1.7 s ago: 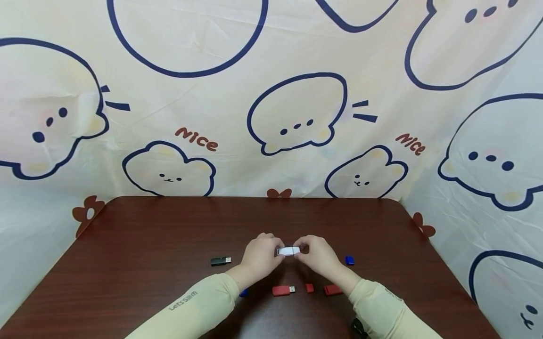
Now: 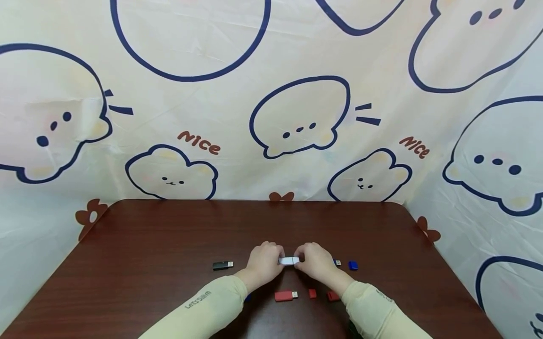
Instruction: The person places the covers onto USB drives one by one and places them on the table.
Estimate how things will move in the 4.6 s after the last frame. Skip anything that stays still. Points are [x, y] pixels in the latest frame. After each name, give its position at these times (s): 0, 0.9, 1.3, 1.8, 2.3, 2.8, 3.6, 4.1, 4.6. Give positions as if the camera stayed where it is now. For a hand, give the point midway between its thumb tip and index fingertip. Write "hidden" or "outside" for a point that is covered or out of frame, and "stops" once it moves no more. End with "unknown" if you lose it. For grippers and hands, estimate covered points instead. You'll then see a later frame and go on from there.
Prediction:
left hand: [277, 263] [276, 266] [276, 266] [276, 266] [274, 264] [279, 267] [281, 297] stops
right hand: [289, 263] [290, 266] [292, 267] [292, 267] [292, 264] [297, 269] [306, 294] [307, 296] [307, 290]

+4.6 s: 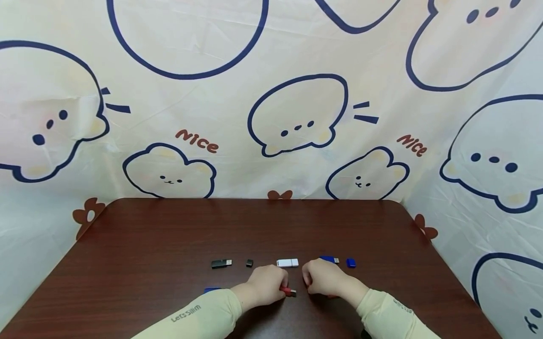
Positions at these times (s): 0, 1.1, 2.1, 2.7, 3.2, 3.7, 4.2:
red USB drive: [287, 291] [286, 283] [287, 278] stops
left hand: [277, 293] [278, 287] [282, 282] stops
right hand: [305, 288] [300, 283] [297, 279] stops

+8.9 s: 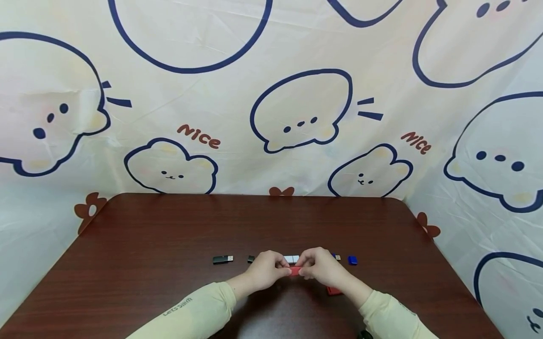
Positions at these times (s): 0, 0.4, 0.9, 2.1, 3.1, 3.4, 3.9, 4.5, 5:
red USB drive: [292, 270] [293, 270] [291, 273] [291, 275] [291, 279] [290, 281] stops
red USB cap: [300, 269] [302, 269] [302, 272] [302, 275] [302, 278] stops
left hand: [284, 273] [285, 273] [283, 277] [283, 279] [283, 282] [282, 283] stops
right hand: [292, 271] [292, 272] [292, 276] [292, 278] [293, 283] [292, 284] stops

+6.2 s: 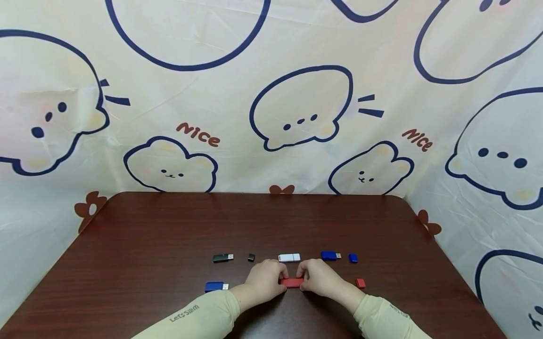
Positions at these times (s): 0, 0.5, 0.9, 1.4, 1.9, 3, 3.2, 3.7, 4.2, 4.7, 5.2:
blue USB drive: [331, 255] [331, 255] [331, 255] [331, 255] [334, 257] [329, 250] [325, 246] [325, 245] [328, 247] stops
blue USB cap: [353, 258] [353, 258] [353, 258] [353, 257] [353, 257] [351, 254] [348, 251] [347, 248] stops
left hand: [280, 285] [280, 285] [291, 268] [312, 257] [326, 256] [322, 254] [319, 250] [318, 248] [321, 248] stops
right hand: [294, 285] [293, 285] [301, 265] [333, 251] [346, 257] [344, 258] [341, 255] [340, 250] [340, 246] stops

